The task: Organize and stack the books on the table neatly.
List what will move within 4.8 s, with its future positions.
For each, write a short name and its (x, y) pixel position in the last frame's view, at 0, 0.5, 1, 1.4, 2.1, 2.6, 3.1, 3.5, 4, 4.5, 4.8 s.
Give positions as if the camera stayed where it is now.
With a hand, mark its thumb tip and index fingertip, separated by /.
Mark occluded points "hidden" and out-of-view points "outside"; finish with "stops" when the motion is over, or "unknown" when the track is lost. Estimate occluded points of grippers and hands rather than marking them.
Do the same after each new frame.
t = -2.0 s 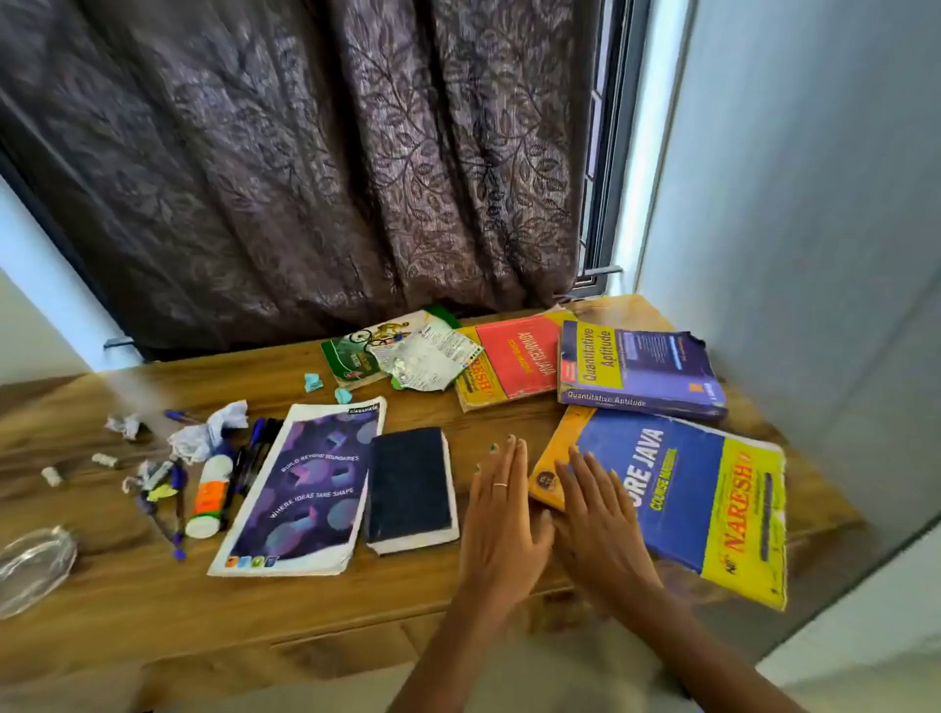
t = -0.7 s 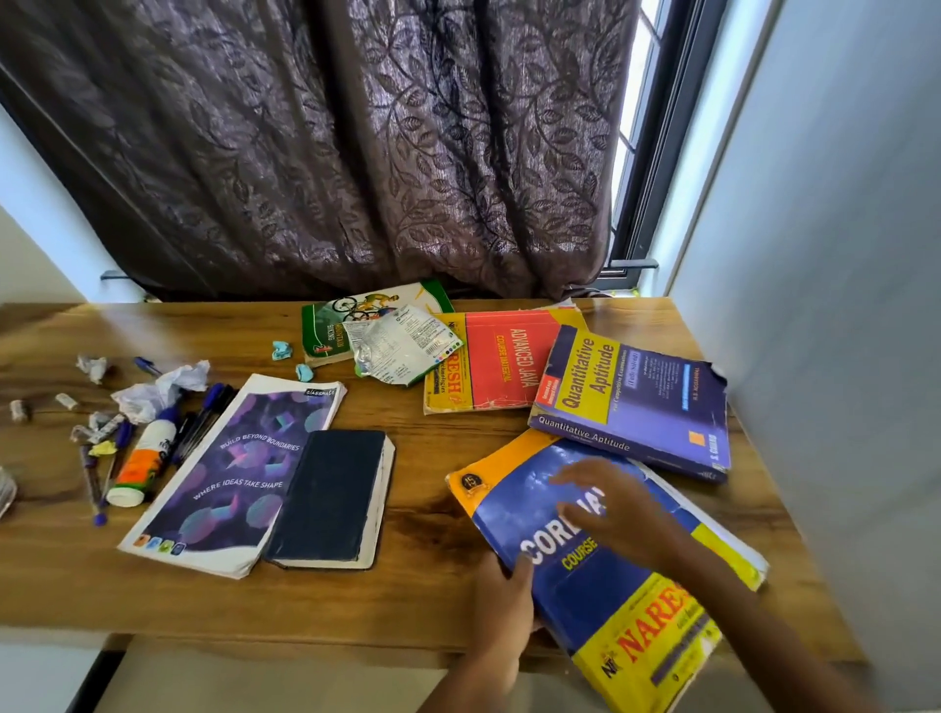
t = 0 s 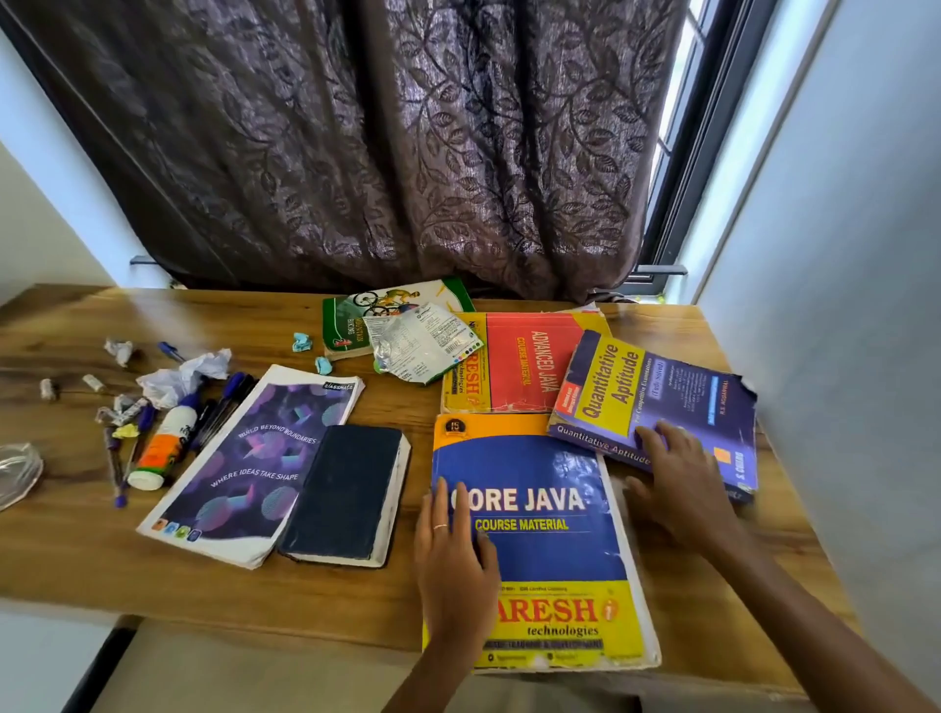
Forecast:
blue and yellow Core Java book: (537, 537) (578, 420) stops
purple Quantitative Aptitude book: (657, 409) (658, 393) (537, 534) (545, 532) (538, 493) stops
red and yellow Advanced Java book: (522, 362) (522, 362) (522, 362) (522, 362) (535, 357) (537, 354) (612, 276) (687, 301) (754, 369) (756, 505) (694, 573)
left hand: (487, 527)/(465, 487) (515, 529)/(502, 505) (444, 499)/(416, 469) (526, 481)/(482, 427) (545, 400)/(526, 377) (543, 394)/(524, 368) (538, 381)/(513, 343) (612, 277)/(598, 261) (659, 309)/(663, 302) (661, 385)/(674, 394) (599, 465)/(588, 474)
right hand: (634, 493)/(644, 443) (639, 429)/(649, 407) (471, 491)/(467, 482) (614, 417)/(610, 420) (583, 375)/(607, 396) (584, 380)/(593, 381) (669, 264)/(679, 258) (788, 208)/(811, 182) (915, 279)/(931, 251) (861, 522)/(799, 464) (732, 558)/(727, 520)

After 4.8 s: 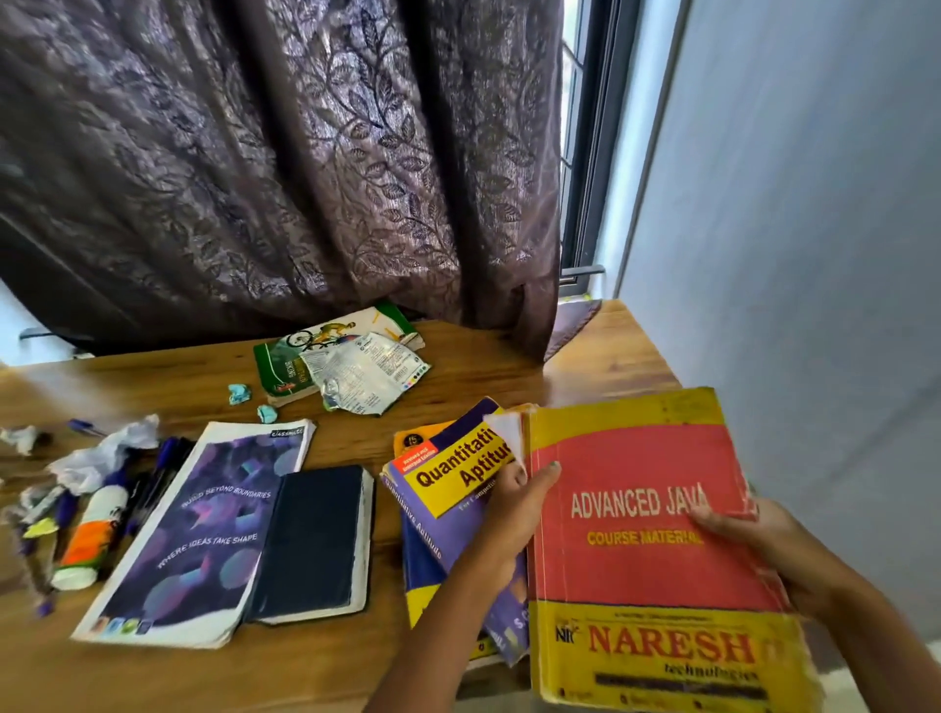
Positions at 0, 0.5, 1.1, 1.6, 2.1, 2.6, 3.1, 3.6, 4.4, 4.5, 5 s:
purple Quantitative Aptitude book: (468, 507) (471, 515) (472, 511) (410, 481) (378, 447) (519, 530) (516, 525) (510, 498) (510, 498) (510, 498) (516, 516)
red and yellow Advanced Java book: (659, 544) (648, 560) (652, 558) (645, 505) (543, 550) (400, 474) stops
brown leaf-patterned curtain: (294, 169) (294, 169) (294, 169) (294, 169) (294, 169) (294, 169) (294, 169) (294, 169) (341, 187) (321, 179) (321, 179)
left hand: (559, 462)/(551, 472) (476, 531)/(429, 509) (485, 522)/(439, 513) (359, 454)/(341, 441) (258, 445)/(264, 409) (447, 507)/(446, 504) (426, 485)/(418, 470) (487, 379)/(460, 348) (484, 378)/(465, 360) (484, 376)/(469, 358) (438, 487)/(383, 463)
right hand: (687, 523)/(678, 489) (675, 526)/(671, 513) (688, 535)/(674, 507) (692, 479)/(675, 455) (524, 488)/(521, 493) (567, 454)/(535, 493) (543, 452)/(557, 452) (507, 380)/(490, 346) (553, 311)/(555, 311) (544, 321)/(543, 323) (545, 408)/(528, 434)

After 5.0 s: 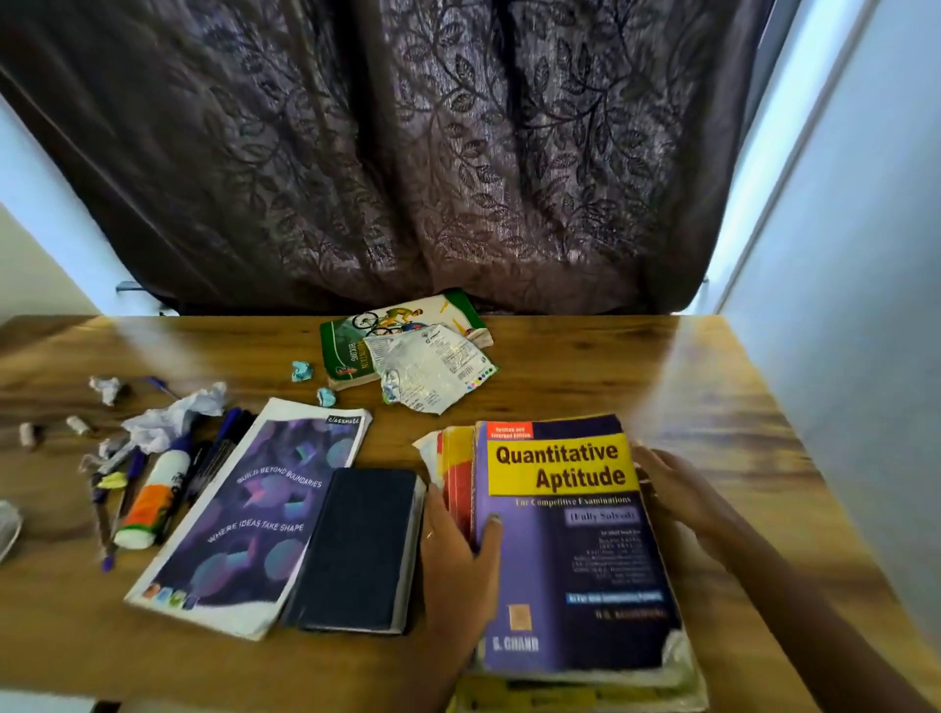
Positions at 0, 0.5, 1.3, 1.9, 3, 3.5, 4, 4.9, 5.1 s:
purple Quantitative Aptitude book: (573, 547) (590, 533) (757, 544) (775, 508) stops
red and yellow Advanced Java book: (459, 485) (479, 477) (647, 497) (659, 499) stops
crumpled silver-white wrapper: (431, 366) (431, 366) (431, 366) (431, 366) (427, 358) (345, 369) (200, 359) stops
purple and white Classmate notebook: (253, 515) (253, 515) (253, 515) (253, 515) (253, 515) (253, 515) (253, 515) (329, 516) (378, 517)
small dark blue book: (357, 548) (357, 548) (357, 548) (357, 548) (357, 548) (357, 548) (357, 548) (494, 530) (538, 514)
left hand: (498, 514)/(440, 475) (536, 538)/(470, 481) (734, 570)/(645, 499) (463, 509)/(417, 453) (327, 449)/(347, 423) (331, 396)/(335, 380) (219, 374)/(215, 372) (354, 535)/(359, 502) (403, 544)/(397, 501)
right hand: (630, 442)/(606, 468) (646, 547)/(639, 531) (772, 592)/(791, 539) (496, 559)/(499, 494) (455, 433)/(451, 412) (337, 420)/(333, 417) (314, 432)/(313, 432) (399, 526)/(396, 459) (439, 481)/(428, 426)

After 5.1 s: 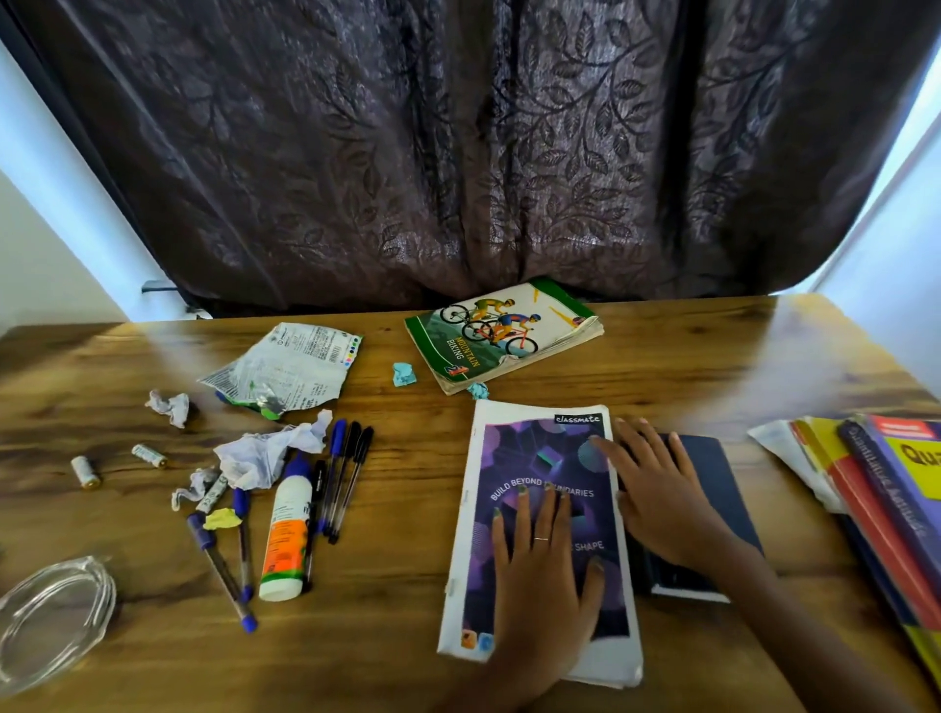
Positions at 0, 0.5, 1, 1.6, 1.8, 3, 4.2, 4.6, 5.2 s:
purple and white Classmate notebook: (544, 532) (564, 533) (500, 579) stops
green Mountain Biking notebook: (501, 332) (501, 332) (501, 332) (506, 325) (507, 321) (557, 472) (589, 556) (602, 551) (602, 551)
small dark blue book: (694, 512) (703, 478) (703, 478) (703, 478) (703, 478) (703, 478) (697, 489) (718, 468) (572, 492)
left hand: (604, 562)/(564, 512) (576, 454)/(560, 416) (476, 414)/(458, 392) (432, 425)/(414, 407) (430, 424)/(413, 406) (501, 486)/(483, 471) (531, 577)/(492, 500) (540, 580)/(497, 508) (562, 602)/(508, 520)
right hand: (617, 487)/(595, 427) (601, 444)/(596, 401) (534, 376)/(526, 357) (462, 370)/(460, 348) (474, 355)/(461, 340) (591, 562)/(607, 498) (665, 551)/(758, 483) (707, 516)/(779, 459) (552, 565)/(612, 475)

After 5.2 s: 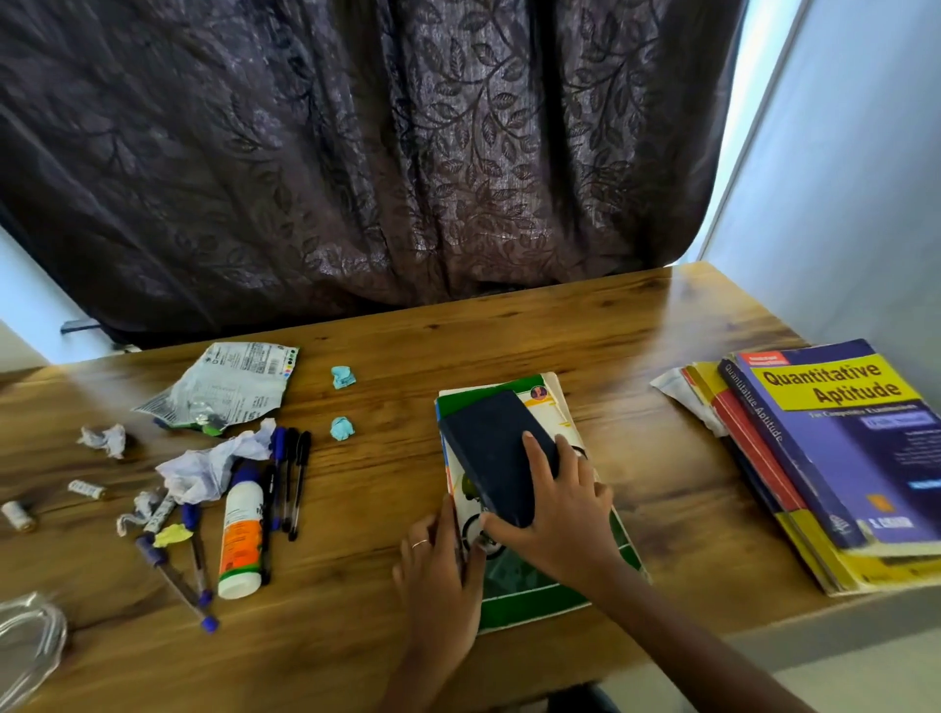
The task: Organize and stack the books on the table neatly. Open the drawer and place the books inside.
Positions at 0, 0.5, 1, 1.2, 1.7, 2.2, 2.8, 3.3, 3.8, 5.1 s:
wooden desk drawer: hidden hidden (660, 657) (660, 657) (667, 660) (668, 675) outside outside outside outside
left hand: (487, 537)/(445, 487) (587, 615)/(581, 557) (659, 700)/(671, 684) (623, 689)/(619, 684) (612, 700)/(620, 682) outside outside outside outside outside
right hand: (482, 514)/(529, 430) (605, 551)/(613, 514) (721, 700)/(705, 702) (728, 698)/(709, 689) (722, 671)/(722, 648) outside/(743, 691) outside outside outside outside

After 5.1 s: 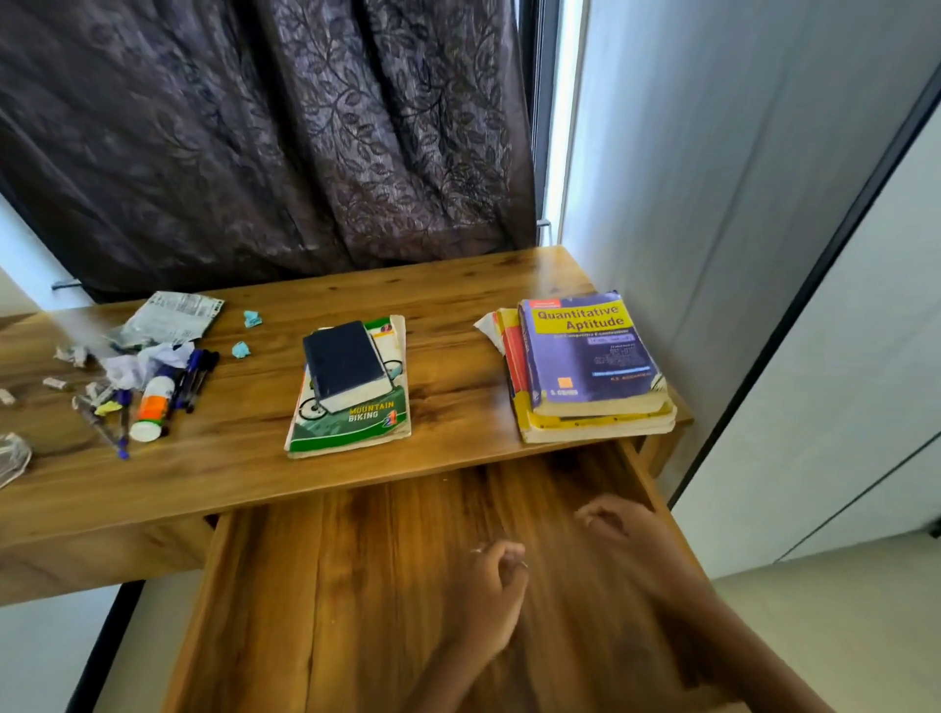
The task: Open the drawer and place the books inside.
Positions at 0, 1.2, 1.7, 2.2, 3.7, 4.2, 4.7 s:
purple Quantitative Aptitude book: (588, 350) (584, 410) (588, 438) (568, 511) (570, 602) (559, 594) (557, 603)
red and yellow Advanced Java book: (516, 365) (499, 419) (498, 438) (448, 485) (527, 477) (514, 483) (509, 493)
left hand: (522, 551)/(528, 540) (544, 466)/(527, 485) (558, 465)/(538, 474) (543, 575)/(486, 530) (515, 576)/(492, 551) (517, 570)/(495, 563) (505, 591)/(490, 592)
right hand: (586, 521)/(573, 521) (612, 454)/(641, 447) (622, 468)/(622, 473) (605, 571)/(607, 492) (606, 557)/(603, 512) (581, 547)/(597, 536) (596, 605)/(607, 574)

